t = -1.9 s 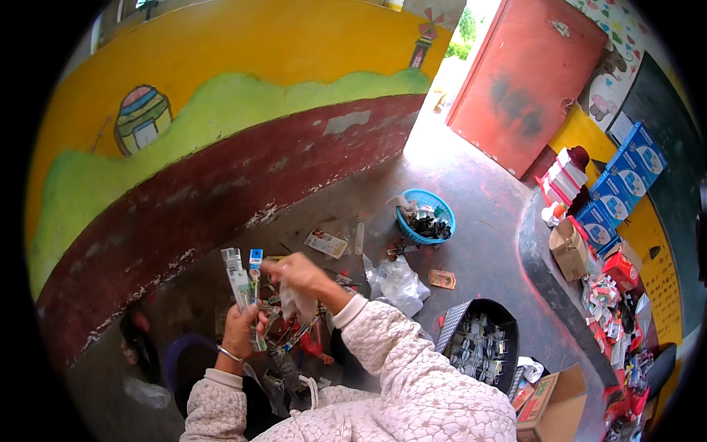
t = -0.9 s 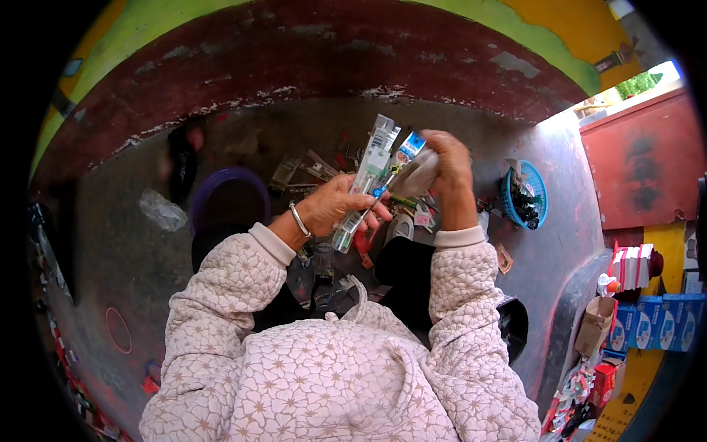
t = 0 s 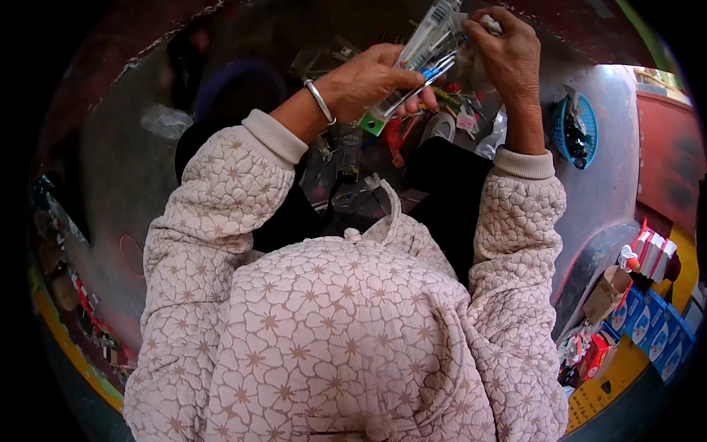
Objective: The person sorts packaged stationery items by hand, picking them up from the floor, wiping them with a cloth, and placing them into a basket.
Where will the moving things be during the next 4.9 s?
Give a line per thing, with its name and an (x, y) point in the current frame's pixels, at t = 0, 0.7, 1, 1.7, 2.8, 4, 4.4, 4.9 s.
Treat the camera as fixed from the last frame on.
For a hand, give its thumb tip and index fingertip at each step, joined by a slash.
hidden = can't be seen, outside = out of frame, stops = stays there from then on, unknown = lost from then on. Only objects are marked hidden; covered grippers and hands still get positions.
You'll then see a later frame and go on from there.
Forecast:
bunch of packaged pens: (418, 61) (407, 52) (414, 40) (425, 54) (418, 65) (437, 36) (370, 10) (379, 4)
whitish wiping cloth: (477, 53) (439, 33) (520, 49) (523, 37) (433, 20) (501, 37) (415, 99) (410, 103)
left hand: (426, 80)/(432, 84) (422, 68)/(427, 77) (413, 60)/(425, 70) (419, 83)/(427, 91) (450, 84)/(455, 84) (423, 74)/(437, 65) (381, 35)/(390, 20) (379, 6)/(394, 26)
right hand: (469, 20)/(474, 21) (447, 17)/(458, 7) (530, 15)/(533, 19) (534, 11)/(533, 27) (434, 34)/(431, 16) (514, 11)/(513, 13) (385, 57)/(393, 65) (381, 61)/(386, 73)

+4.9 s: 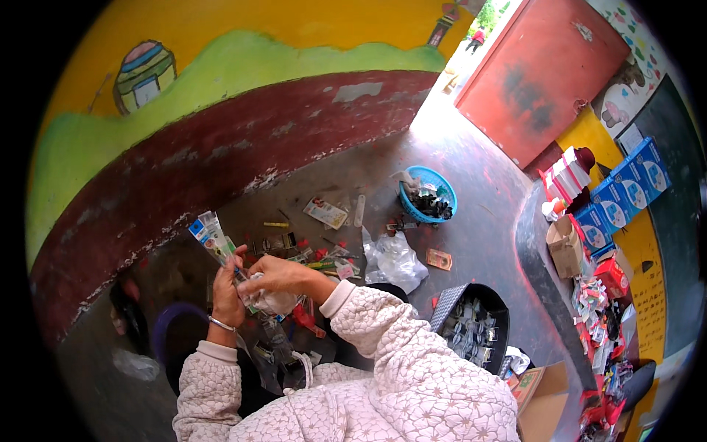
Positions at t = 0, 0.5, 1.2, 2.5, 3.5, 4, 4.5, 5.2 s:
bunch of packaged pens: (226, 254) (235, 252) (246, 297) (266, 289) (258, 263) (257, 260) (249, 259) (260, 264)
whitish wiping cloth: (276, 302) (283, 298) (309, 249) hidden (299, 261) (287, 277) (300, 252) (281, 247)
left hand: (227, 256)/(241, 262) (241, 260)/(258, 251) (250, 274)/(278, 295) (277, 306)/(287, 290) (270, 283)/(275, 283) (261, 277)/(271, 282) (264, 278)/(271, 281) (270, 282)/(279, 279)
right hand: (246, 290)/(255, 291) (258, 288)/(258, 283) (272, 269)/(275, 266) (275, 261)/(263, 252) (280, 224)/(289, 236) (266, 251)/(259, 244) (284, 223)/(285, 218) (268, 234)/(266, 223)

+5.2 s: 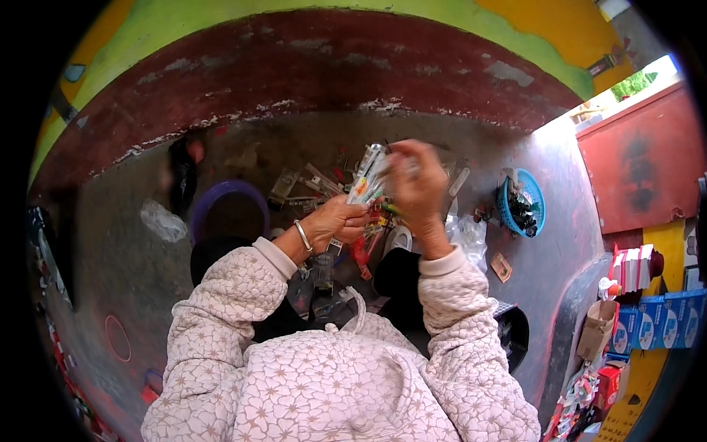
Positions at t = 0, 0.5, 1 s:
bunch of packaged pens: (366, 182) (357, 167) (369, 172)
whitish wiping cloth: (404, 177) (423, 179) (383, 209)
left hand: (368, 206)/(378, 207) (361, 194)/(369, 195) (369, 202)/(365, 198)
right hand: (398, 157)/(401, 145) (425, 145)/(426, 152) (371, 170)/(368, 173)

